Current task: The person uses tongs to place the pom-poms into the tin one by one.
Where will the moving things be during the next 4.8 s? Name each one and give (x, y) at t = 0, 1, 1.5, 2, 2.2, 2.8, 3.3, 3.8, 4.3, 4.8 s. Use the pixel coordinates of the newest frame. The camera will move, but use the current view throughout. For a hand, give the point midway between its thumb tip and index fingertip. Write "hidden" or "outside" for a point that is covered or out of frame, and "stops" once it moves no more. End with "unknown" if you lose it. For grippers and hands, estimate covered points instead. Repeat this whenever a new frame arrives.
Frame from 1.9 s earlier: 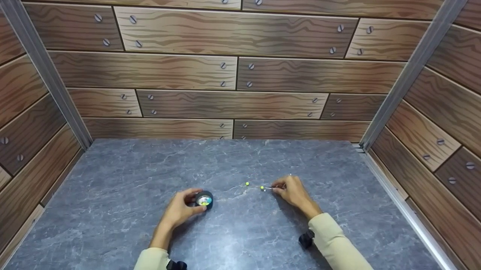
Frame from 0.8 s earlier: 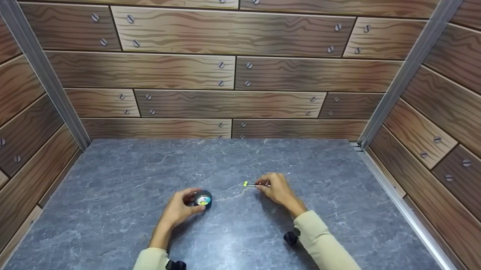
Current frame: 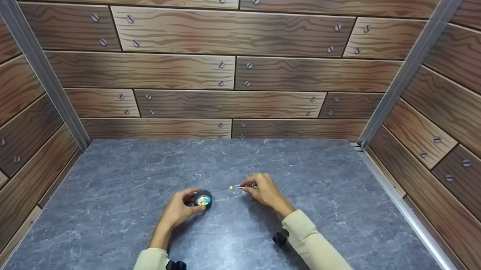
small metal tongs: (243, 187) (230, 190) (224, 192) (221, 193) (220, 193) (229, 190) (245, 184) (253, 183) stops
yellow pom-pom: (231, 187) (218, 192) (213, 194) (209, 195) (208, 195) hidden hidden hidden hidden hidden
right hand: (249, 189) (237, 192) (232, 194) (228, 194) (227, 195) (235, 192) (249, 186) (255, 184) (259, 184) (260, 184)

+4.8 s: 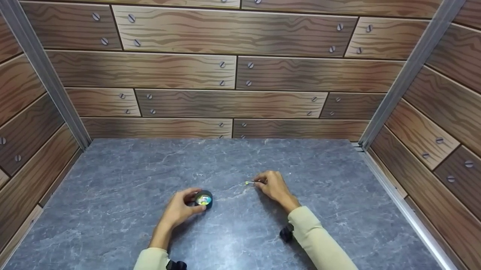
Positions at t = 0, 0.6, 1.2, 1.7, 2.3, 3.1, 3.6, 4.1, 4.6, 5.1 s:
small metal tongs: (256, 181) (256, 182) (257, 181) (257, 181) (257, 181) (258, 182) (256, 181) (252, 182) (246, 184) (234, 190)
yellow pom-pom: (247, 183) (247, 183) (247, 183) (247, 183) (247, 183) (248, 183) (246, 182) (240, 181) (233, 184) (221, 191)
right hand: (261, 184) (263, 184) (263, 184) (264, 184) (263, 184) (264, 185) (263, 184) (258, 184) (252, 186) (240, 192)

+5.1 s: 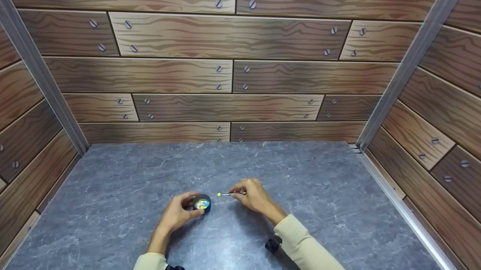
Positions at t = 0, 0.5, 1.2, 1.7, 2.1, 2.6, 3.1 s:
small metal tongs: (232, 194) (223, 196) (218, 197) (220, 196) (243, 188) (254, 186) (254, 187)
yellow pom-pom: (219, 194) (209, 197) (205, 200) hidden hidden hidden hidden
right hand: (238, 195) (229, 197) (225, 199) (226, 197) (249, 189) (261, 188) (261, 190)

